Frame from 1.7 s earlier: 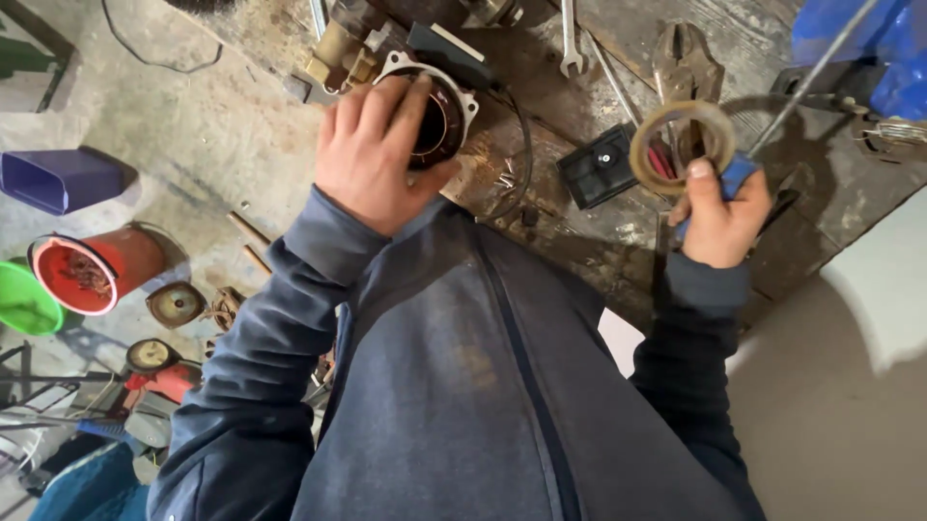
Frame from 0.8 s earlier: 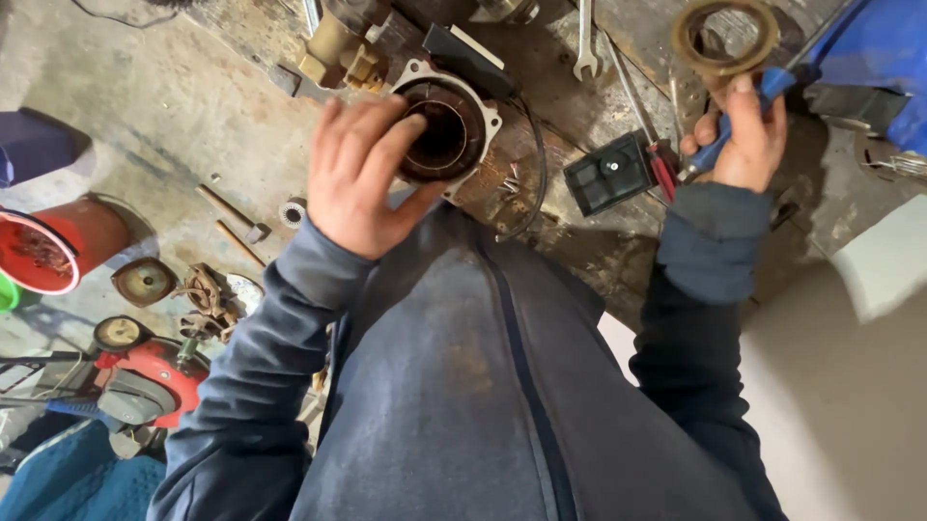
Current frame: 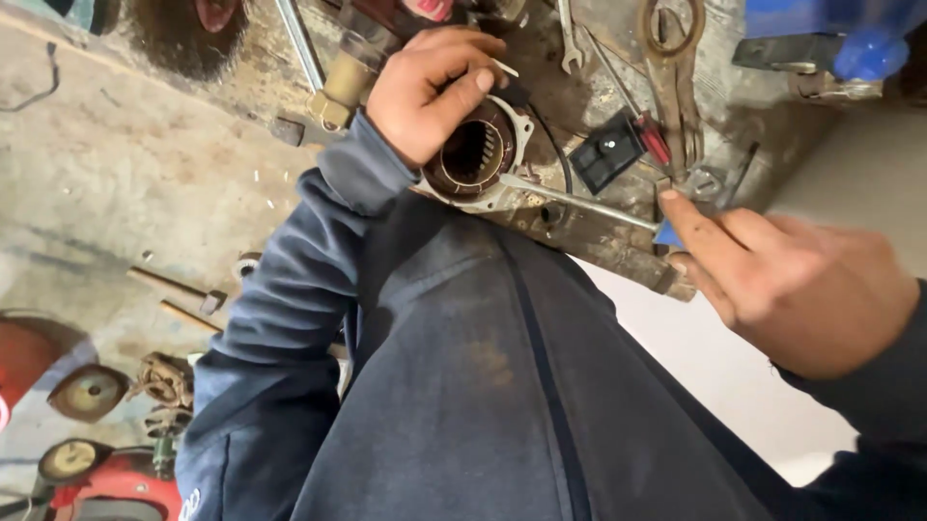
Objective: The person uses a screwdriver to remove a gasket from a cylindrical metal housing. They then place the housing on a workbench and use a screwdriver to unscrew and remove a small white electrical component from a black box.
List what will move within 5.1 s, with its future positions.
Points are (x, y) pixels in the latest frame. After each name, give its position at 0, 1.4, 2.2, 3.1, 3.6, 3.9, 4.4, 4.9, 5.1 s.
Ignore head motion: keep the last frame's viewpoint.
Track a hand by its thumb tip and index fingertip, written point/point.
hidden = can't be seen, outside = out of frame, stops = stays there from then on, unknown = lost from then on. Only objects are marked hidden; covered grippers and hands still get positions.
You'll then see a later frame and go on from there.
red cylindrical pump motor housing with black terminal box: (472, 151) (466, 137) (470, 139) (470, 139) (475, 137) stops
blue-handled flat screwdriver: (637, 221) (583, 207) (592, 201) (585, 192) (593, 182) (583, 180) (600, 175) (693, 202) (658, 229)
left hand: (488, 79)/(494, 69) (464, 79)/(487, 78) (468, 83)/(491, 81) (471, 81)/(490, 79) stops
right hand: (698, 260)/(673, 197) (667, 248)/(636, 185) (673, 238)/(643, 181) (670, 232)/(637, 172) (675, 216)/(641, 157) (656, 221)/(629, 142) (673, 202)/(643, 142) (736, 251)/(747, 201) (692, 276)/(711, 220)

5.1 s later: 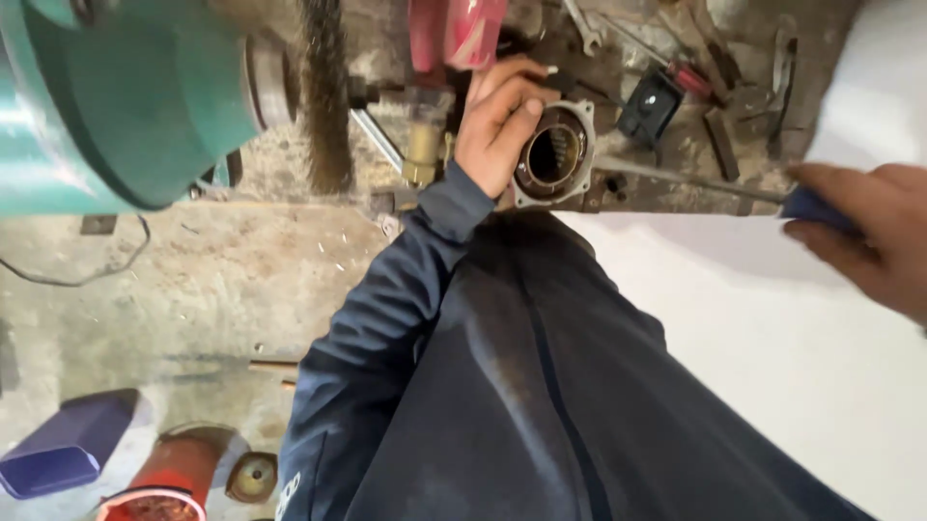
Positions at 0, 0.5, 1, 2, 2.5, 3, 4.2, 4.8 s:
red cylindrical pump motor housing with black terminal box: (552, 152) (577, 141) (623, 149) (684, 184) (641, 243) (643, 259) (612, 262) (626, 262)
blue-handled flat screwdriver: (746, 191) (732, 72) (829, 44) (779, 104) (719, 233) (714, 224) (700, 226) (709, 208)
left hand: (535, 100)/(548, 93) (545, 146)/(525, 98) (650, 185)/(599, 119) (695, 236)/(595, 168) (647, 304)/(572, 231) (645, 322)/(584, 243) (584, 324)/(556, 247) (584, 307)/(574, 240)
right hand: (797, 229)/(803, 170) (724, 120)/(738, 95) (773, 95)/(748, 88) (756, 151)/(736, 157) (721, 247)/(700, 236) (712, 244)/(700, 236) (704, 241)/(685, 239) (708, 232)/(687, 223)

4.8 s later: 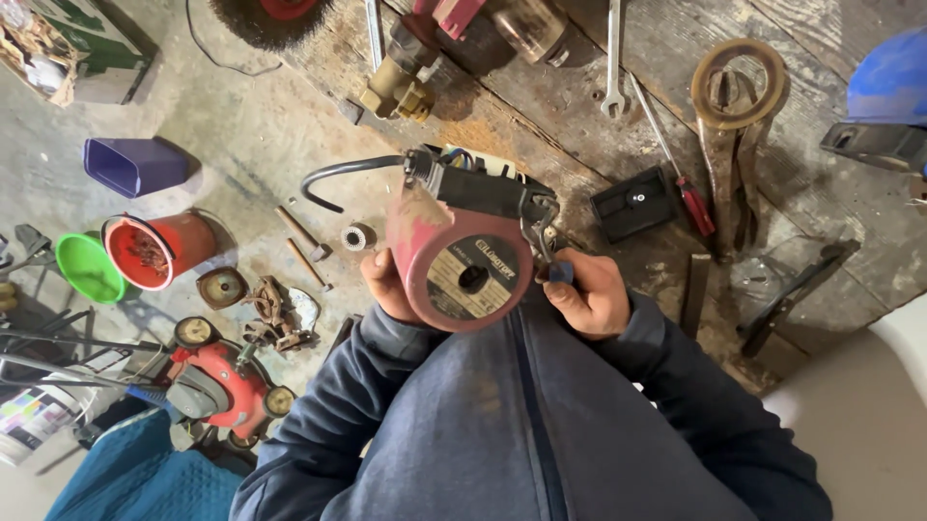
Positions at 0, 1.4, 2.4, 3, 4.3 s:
red cylindrical pump motor housing with black terminal box: (461, 258) (449, 210) (473, 212) (501, 210) (490, 206)
blue-handled flat screwdriver: (547, 258) (614, 198) (706, 161) (743, 163) (743, 163)
left hand: (383, 253)/(436, 206) (406, 255)/(423, 181) (463, 250)/(436, 174) (501, 264)/(474, 170) (498, 258)/(455, 145)
right hand: (545, 288)/(551, 278) (627, 231)/(651, 218) (708, 188)/(741, 178) (583, 237)/(611, 199) (499, 253)/(522, 205)

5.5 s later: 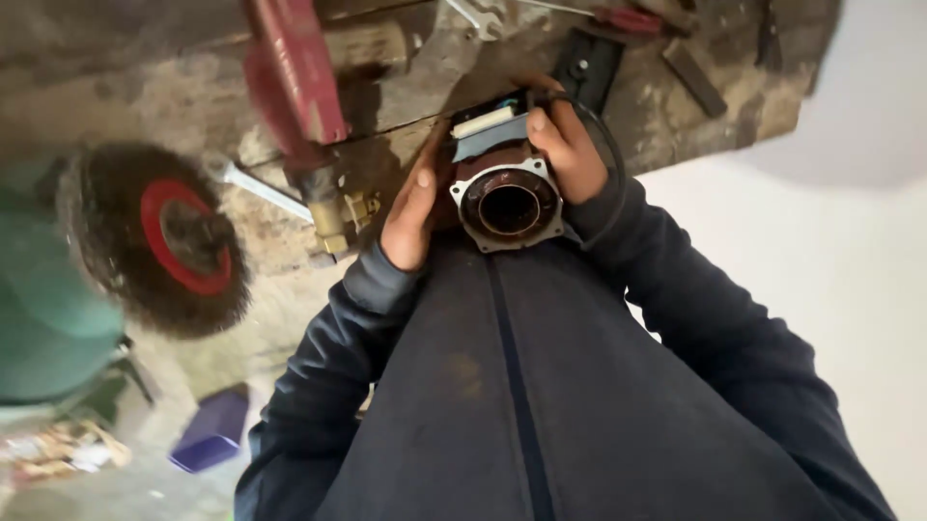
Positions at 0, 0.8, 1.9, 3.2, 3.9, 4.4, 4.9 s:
red cylindrical pump motor housing with black terminal box: (503, 185) (472, 174) (441, 130) (450, 136) (458, 135) (454, 142) (465, 146)
left hand: (426, 168)/(449, 116) (420, 171)/(425, 138) (441, 175)/(384, 118) (478, 178)/(391, 74) (479, 180)/(405, 76) (476, 183)/(398, 85) (490, 190)/(416, 89)
right hand: (535, 119)/(520, 76) (498, 130)/(474, 113) (495, 126)/(452, 60) (531, 143)/(528, 126) (611, 135)/(580, 108) (654, 24)/outside (649, 19)/outside

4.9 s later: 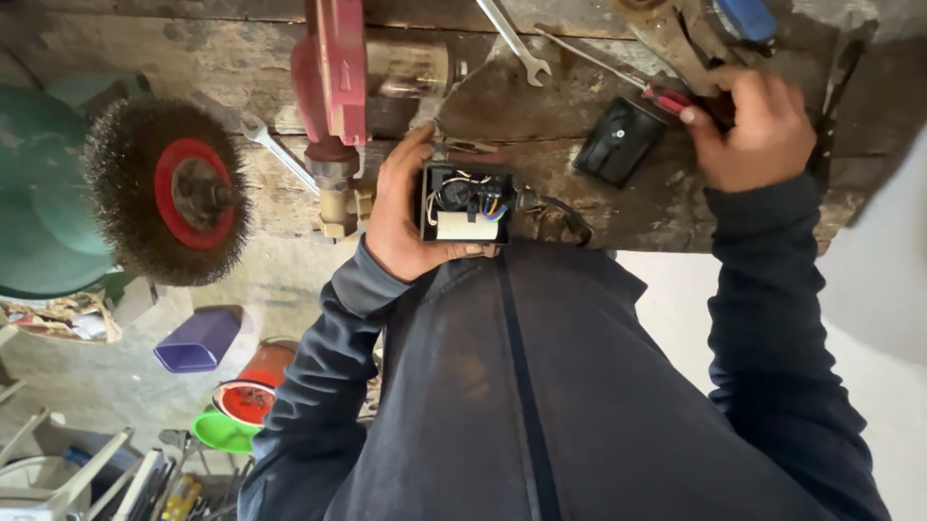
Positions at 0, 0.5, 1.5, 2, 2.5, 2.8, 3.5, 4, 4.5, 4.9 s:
red cylindrical pump motor housing with black terminal box: (466, 205) (466, 210) (471, 198) (475, 195) (488, 205) (476, 221) (477, 219) (477, 226) (415, 148) (427, 153)
red-handled thin screwdriver: (634, 84) (628, 87) (689, 225) (655, 178) (603, 220) (548, 205) (544, 209) (535, 216) (570, 203) (603, 184)
left hand: (481, 250)/(429, 142) (481, 253)/(430, 147) (480, 234)/(452, 170) (470, 235)/(453, 162) (486, 209)/(500, 163) (485, 183)/(523, 170) (496, 178)/(519, 169) (504, 193)/(528, 175) (545, 199)/(537, 178) (541, 173)/(556, 166)
right hand: (692, 114)/(717, 86) (678, 121)/(688, 110) (815, 253)/(869, 210) (754, 200)/(794, 152) (641, 248)/(711, 245) (538, 239)/(582, 228) (522, 247)/(571, 226) (505, 241)/(552, 233) (602, 266)/(618, 192) (678, 220)/(647, 171)

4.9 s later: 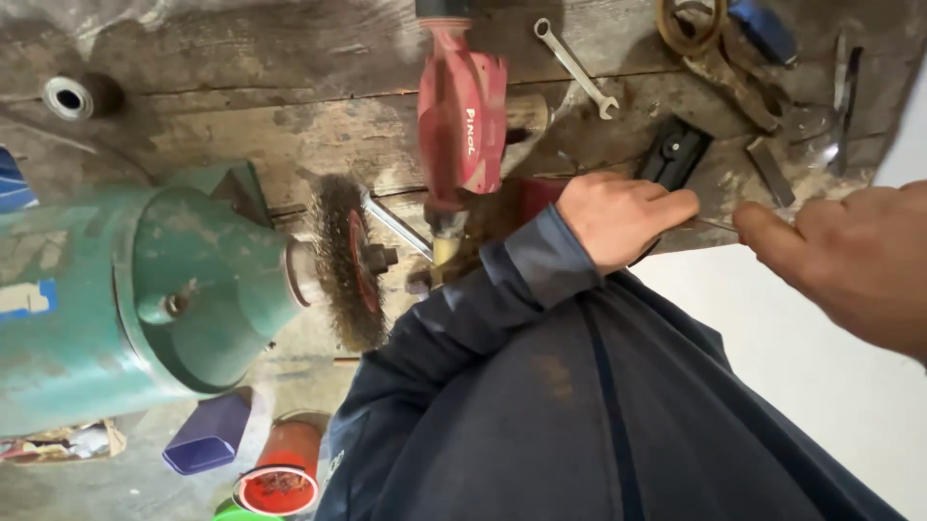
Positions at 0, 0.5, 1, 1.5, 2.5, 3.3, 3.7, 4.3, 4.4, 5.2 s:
red cylindrical pump motor housing with black terminal box: (550, 203) (543, 209) (538, 201) (534, 196) (550, 179) (644, 230) (641, 229) (639, 230) (638, 233) (610, 238)
red-handled thin screwdriver: (720, 224) (703, 224) (681, 213) (692, 209) (717, 188) (725, 194) (752, 192) (766, 208) (756, 205) (717, 231)
left hand: (666, 217)/(683, 211) (654, 216)/(671, 210) (646, 209)/(662, 201) (642, 196)/(650, 192) (663, 191)/(673, 182) (681, 193)/(672, 182) (676, 188)/(668, 178) (675, 191)/(673, 172) (676, 189)/(677, 167) (649, 189)/(662, 172)
right hand: (787, 251)/(749, 211) (778, 253)/(732, 210) (740, 251)/(706, 207) (756, 212)/(709, 206) (788, 225)/(745, 185) (800, 225)/(767, 182) (772, 250)/(803, 182) (792, 269)/(818, 202) (785, 252)/(858, 226) (798, 255)/(815, 232)

